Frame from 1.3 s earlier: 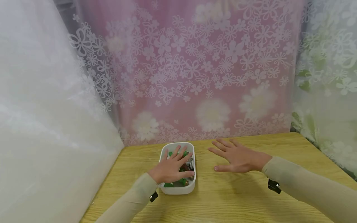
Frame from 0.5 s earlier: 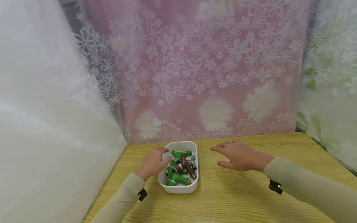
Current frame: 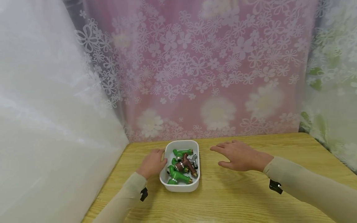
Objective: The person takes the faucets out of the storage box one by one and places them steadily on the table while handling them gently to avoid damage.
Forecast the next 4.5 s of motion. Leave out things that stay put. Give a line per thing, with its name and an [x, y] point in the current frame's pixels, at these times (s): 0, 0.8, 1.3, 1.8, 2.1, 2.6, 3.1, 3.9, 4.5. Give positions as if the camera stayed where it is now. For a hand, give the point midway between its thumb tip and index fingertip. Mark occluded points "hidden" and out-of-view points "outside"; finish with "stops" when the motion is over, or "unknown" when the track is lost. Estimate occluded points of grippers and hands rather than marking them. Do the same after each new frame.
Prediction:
brown faucet: [186, 163] [186, 163] [186, 163] [184, 165] [184, 167] [185, 167] [183, 163] [207, 160] [216, 161]
right hand: [218, 156] [200, 158] [186, 162] [182, 168] [183, 168] [185, 168] [183, 162] [204, 158] [215, 161]

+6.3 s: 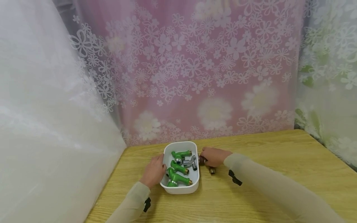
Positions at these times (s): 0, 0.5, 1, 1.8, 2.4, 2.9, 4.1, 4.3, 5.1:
right hand: [207, 162] [206, 160] [203, 154] [189, 156] [185, 161] [188, 165] [189, 168] [189, 168] [186, 165]

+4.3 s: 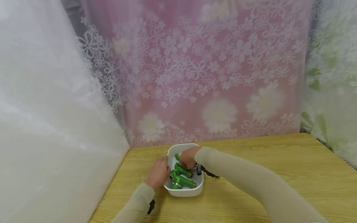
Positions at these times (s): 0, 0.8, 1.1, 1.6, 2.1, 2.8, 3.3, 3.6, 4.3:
silver faucet: [197, 167] [196, 164] [195, 162] [194, 157] [206, 157] [223, 161] [227, 164] [228, 166] [229, 167]
right hand: [193, 170] [191, 168] [190, 165] [196, 163] [206, 162] [221, 165] [224, 167] stops

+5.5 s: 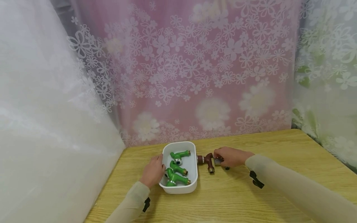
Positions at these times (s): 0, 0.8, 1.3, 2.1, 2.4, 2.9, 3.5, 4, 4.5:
green faucet: [176, 178] [176, 178] [176, 178] [176, 178] [176, 178] [176, 178] [176, 178] [177, 175] [179, 168]
right hand: [220, 162] [210, 157] [197, 162] [181, 171] [178, 175] [175, 180] [177, 179] [177, 175] [181, 170]

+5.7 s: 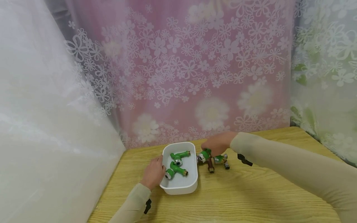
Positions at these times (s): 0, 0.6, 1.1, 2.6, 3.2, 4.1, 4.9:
green faucet: [210, 154] [225, 154] [232, 155] [240, 158] [239, 157] stops
right hand: [213, 155] [226, 155] [234, 157] [241, 159] [239, 157] [239, 156] [215, 152]

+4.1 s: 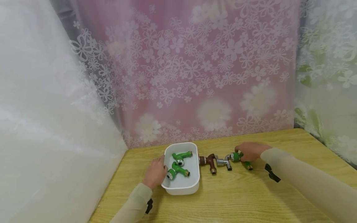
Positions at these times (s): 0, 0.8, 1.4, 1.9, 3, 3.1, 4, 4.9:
right hand: [241, 158] [217, 153] [190, 157] [180, 162] [178, 167] [178, 168] [181, 173] [184, 171]

